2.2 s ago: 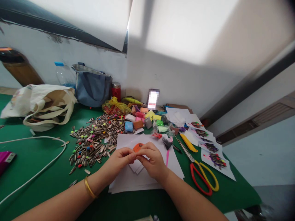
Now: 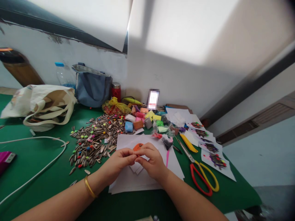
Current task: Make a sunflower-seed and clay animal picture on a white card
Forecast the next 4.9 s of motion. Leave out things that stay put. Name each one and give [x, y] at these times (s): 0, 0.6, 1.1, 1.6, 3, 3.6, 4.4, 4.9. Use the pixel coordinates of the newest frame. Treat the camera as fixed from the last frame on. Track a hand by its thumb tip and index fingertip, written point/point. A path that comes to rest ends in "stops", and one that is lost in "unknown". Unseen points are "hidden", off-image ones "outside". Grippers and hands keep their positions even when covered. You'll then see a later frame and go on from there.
small brown clay piece: [137, 156] [137, 155] [136, 156] [137, 154] [137, 155] [137, 157] [151, 146] [150, 147]
left hand: [137, 156]/[137, 158] [137, 156]/[137, 158] [138, 157]/[137, 160] [136, 154]/[136, 160] [138, 154]/[137, 160] [138, 155]/[137, 161] [135, 164]/[138, 157] [133, 167]/[138, 146]
right hand: [135, 159]/[133, 154] [136, 156]/[134, 154] [136, 157]/[134, 157] [135, 158]/[133, 152] [135, 158]/[135, 157] [136, 160]/[134, 157] [152, 147]/[149, 146] [153, 150]/[148, 148]

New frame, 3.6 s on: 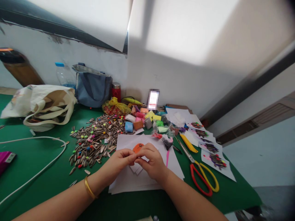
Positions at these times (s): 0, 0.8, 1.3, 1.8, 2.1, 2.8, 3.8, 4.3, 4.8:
small brown clay piece: [137, 157] [151, 146] [150, 147] [150, 148] [150, 147] [148, 151] [149, 152] [148, 147] [148, 148]
left hand: [138, 155]/[137, 161] [135, 165]/[138, 157] [133, 167]/[138, 146] stops
right hand: [136, 160]/[134, 158] [152, 147]/[149, 146] [153, 150]/[148, 148] [152, 152]/[149, 148] [153, 152]/[150, 148] [151, 154]/[147, 151] [154, 155]/[149, 152] [152, 156]/[147, 147] [151, 155]/[147, 149]

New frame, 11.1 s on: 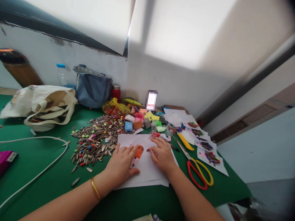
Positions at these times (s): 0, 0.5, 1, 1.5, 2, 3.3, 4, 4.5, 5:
left hand: [139, 170]/[139, 147] [140, 169]/[139, 147] [139, 168]/[139, 147] [139, 171]/[139, 148] [139, 171]/[140, 147] [128, 143]/[129, 142] [128, 144]/[130, 143] [132, 145]/[133, 145] [143, 139]/[146, 139]

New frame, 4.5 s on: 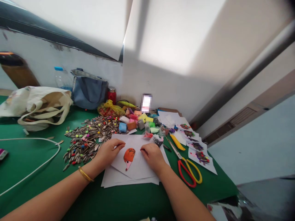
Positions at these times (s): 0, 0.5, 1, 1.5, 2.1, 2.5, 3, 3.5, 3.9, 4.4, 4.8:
small brown clay piece: [142, 150] [141, 151] [144, 148] [138, 151] [134, 152] [133, 151] [132, 149] stops
pink sculpting tool: hidden hidden hidden hidden [156, 159] [152, 159] [143, 149] [141, 155] [140, 154] [136, 153] hidden
left hand: [124, 145]/[125, 145] [135, 140]/[138, 139] [137, 138]/[137, 139] [128, 151]/[132, 146] [128, 153]/[132, 153] [129, 154]/[131, 154] [130, 156]/[133, 152] stops
right hand: [142, 151]/[141, 151] [142, 152]/[141, 152] [145, 149]/[144, 148] [139, 152]/[138, 152] [160, 152]/[153, 150] [156, 156]/[156, 159] [141, 148]/[140, 150] [140, 155]/[135, 154] stops

